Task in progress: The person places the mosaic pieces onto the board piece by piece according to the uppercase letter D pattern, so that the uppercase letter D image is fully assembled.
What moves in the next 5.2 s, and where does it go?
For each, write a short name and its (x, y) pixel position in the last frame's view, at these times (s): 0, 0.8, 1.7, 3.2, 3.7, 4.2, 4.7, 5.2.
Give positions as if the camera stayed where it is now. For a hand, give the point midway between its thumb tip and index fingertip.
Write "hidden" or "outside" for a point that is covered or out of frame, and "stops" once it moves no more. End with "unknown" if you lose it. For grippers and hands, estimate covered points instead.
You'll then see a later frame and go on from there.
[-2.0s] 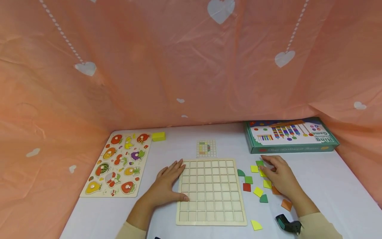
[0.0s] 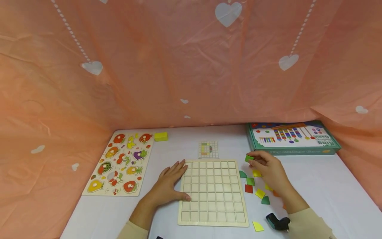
light green square tile: (249, 159) (205, 167) (195, 172) stops
light green square tile: (251, 181) (251, 181) (251, 181) (251, 181) (251, 181) (251, 181) (253, 177) (253, 171)
right hand: (246, 157) (202, 166) (193, 171) (242, 155) (256, 158) (246, 178) (249, 176) (249, 169)

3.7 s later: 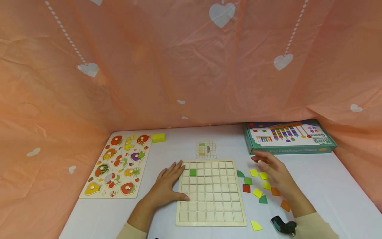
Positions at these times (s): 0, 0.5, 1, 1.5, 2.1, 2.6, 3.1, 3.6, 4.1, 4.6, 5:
light green square tile: (248, 181) (248, 181) (250, 176) (250, 170) (232, 171) (212, 167) (201, 171) stops
right hand: (253, 158) (244, 177) (247, 176) (247, 168) (230, 170) (209, 166) (198, 169) (197, 172) (198, 173) (197, 176) (203, 168)

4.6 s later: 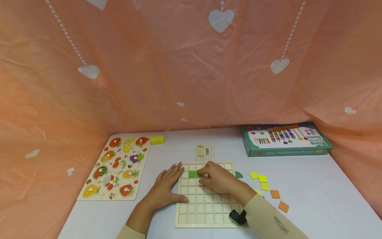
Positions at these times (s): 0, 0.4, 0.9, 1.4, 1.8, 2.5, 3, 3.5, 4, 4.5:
yellow square tile: (254, 175) (254, 175) (254, 175) (254, 175) (254, 175) (255, 175) (257, 168) (246, 168) (226, 164) (209, 165)
right hand: (196, 177) (202, 169) (230, 158) (252, 157) (253, 162) (251, 175) (253, 168) (242, 167) (224, 164) (207, 165)

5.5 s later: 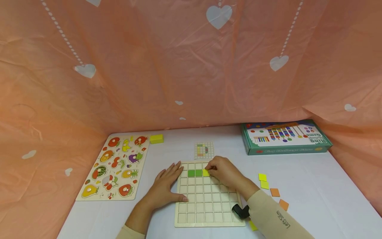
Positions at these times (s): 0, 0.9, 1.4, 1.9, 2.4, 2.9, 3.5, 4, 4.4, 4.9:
dark green quarter-circle tile: (238, 174) (238, 174) (238, 174) (238, 174) (238, 174) (239, 173) (231, 169) (217, 171) (213, 175) (214, 179)
right hand: (204, 172) (207, 171) (232, 161) (247, 154) (235, 171) (237, 173) (229, 168) (215, 169) (210, 174) (211, 179)

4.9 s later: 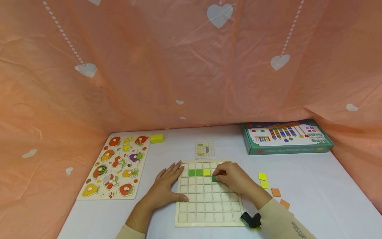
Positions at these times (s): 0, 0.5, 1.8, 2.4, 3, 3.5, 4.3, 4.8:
red square tile: (245, 190) (245, 190) (245, 190) (245, 190) (246, 190) (248, 183) (238, 180) (218, 187)
right hand: (211, 178) (212, 182) (224, 169) (247, 165) (241, 189) (244, 183) (236, 179) (217, 186)

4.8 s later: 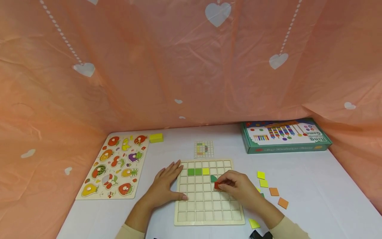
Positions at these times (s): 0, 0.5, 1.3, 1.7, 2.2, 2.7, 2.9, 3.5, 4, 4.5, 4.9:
dark green quarter-circle tile: (262, 195) (262, 195) (262, 195) (262, 195) (262, 195) (262, 195) (260, 196) (266, 194) (271, 194) (276, 194) (278, 194)
right hand: (216, 185) (214, 186) (213, 187) (233, 172) (261, 168) (257, 193) (257, 195) (260, 195) (265, 194) (274, 196) (275, 194)

